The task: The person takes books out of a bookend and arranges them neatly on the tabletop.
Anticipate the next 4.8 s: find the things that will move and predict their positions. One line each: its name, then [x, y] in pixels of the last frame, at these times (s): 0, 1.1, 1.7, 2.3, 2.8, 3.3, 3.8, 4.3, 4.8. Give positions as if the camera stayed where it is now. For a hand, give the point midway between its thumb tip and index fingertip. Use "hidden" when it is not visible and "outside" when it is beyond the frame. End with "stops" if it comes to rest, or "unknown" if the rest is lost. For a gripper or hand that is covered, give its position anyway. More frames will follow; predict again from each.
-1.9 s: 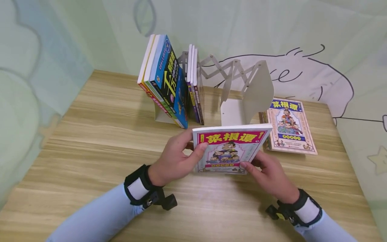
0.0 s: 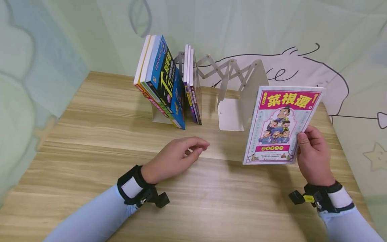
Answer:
white book with magenta title banner: [279, 126] [288, 124] stops
left hand: [198, 148] [197, 148] [197, 151] [197, 150] [196, 149] [197, 149] [195, 128] [196, 108] [192, 106]
right hand: [289, 128] [299, 122] [292, 127] [297, 131] [257, 143] [229, 158] [228, 161] [227, 163] [227, 164]

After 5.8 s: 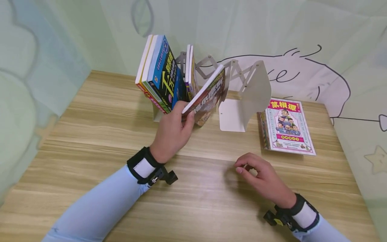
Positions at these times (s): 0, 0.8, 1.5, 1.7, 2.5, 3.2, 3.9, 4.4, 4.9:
dark red Sherlock Holmes book: [207, 96] [221, 130] [234, 149] [244, 143] [246, 131] [276, 122] [294, 124] [290, 126] [289, 125]
left hand: [185, 110] [188, 131] [202, 138] [203, 138] [206, 153] [205, 151] [203, 151] stops
right hand: [228, 167] [235, 154] [239, 156] [242, 154] [246, 150] [279, 139] [306, 135] [300, 131] [294, 134]

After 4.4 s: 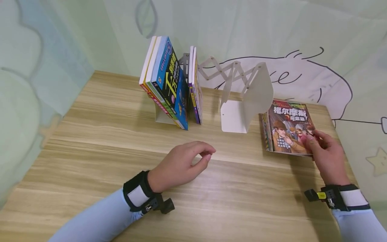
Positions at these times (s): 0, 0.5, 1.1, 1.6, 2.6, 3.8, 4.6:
lavender book with orange title banner: [197, 85] [197, 85] [197, 85] [197, 85] [197, 85] [196, 83] [208, 96]
left hand: [206, 154] [204, 153] [205, 154] [200, 141] [199, 141] [188, 106] [188, 112]
right hand: [302, 132] [296, 135] [297, 135] [280, 140] [231, 155] [227, 161] [227, 162]

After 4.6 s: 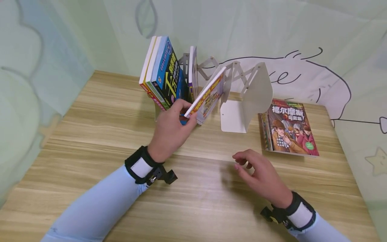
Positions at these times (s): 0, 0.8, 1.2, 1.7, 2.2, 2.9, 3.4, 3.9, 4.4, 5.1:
lavender book with orange title banner: [208, 96] [207, 104] [209, 119] [224, 150] [234, 141] [244, 129] [263, 127] [301, 118] [292, 127] [291, 128]
left hand: [187, 112] [184, 110] [181, 120] [197, 141] [201, 142] [200, 156] [205, 157] stops
right hand: [227, 162] [228, 160] [233, 151] [229, 154] [239, 150] [250, 142] [271, 138] [307, 128] [307, 130] [298, 134]

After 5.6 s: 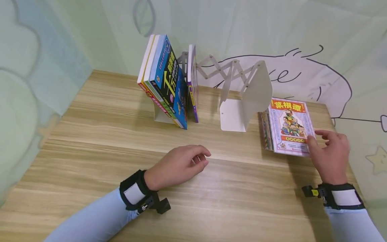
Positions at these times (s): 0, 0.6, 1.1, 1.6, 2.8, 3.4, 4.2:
purple and yellow book: [193, 84] [193, 84] [193, 84] [193, 84] [203, 85] [204, 93] [213, 134]
left hand: [201, 159] [199, 155] [198, 153] [189, 121] [188, 96] [185, 101] [189, 135]
right hand: [304, 134] [255, 145] [228, 163] [226, 165] [226, 169] [227, 169] [240, 151]

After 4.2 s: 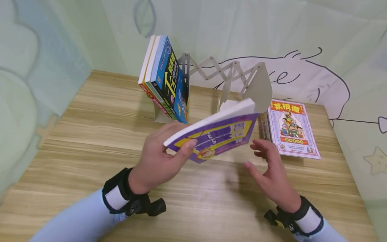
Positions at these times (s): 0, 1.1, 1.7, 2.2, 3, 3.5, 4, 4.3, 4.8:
purple and yellow book: [215, 135] [252, 134] [258, 136] [308, 123] [295, 129] stops
left hand: [190, 136] [209, 155] [212, 160] [207, 162] [206, 163] [207, 165] [205, 164] [200, 154] [193, 140]
right hand: [240, 152] [250, 150] [266, 144] [314, 133] [307, 131] [286, 141] stops

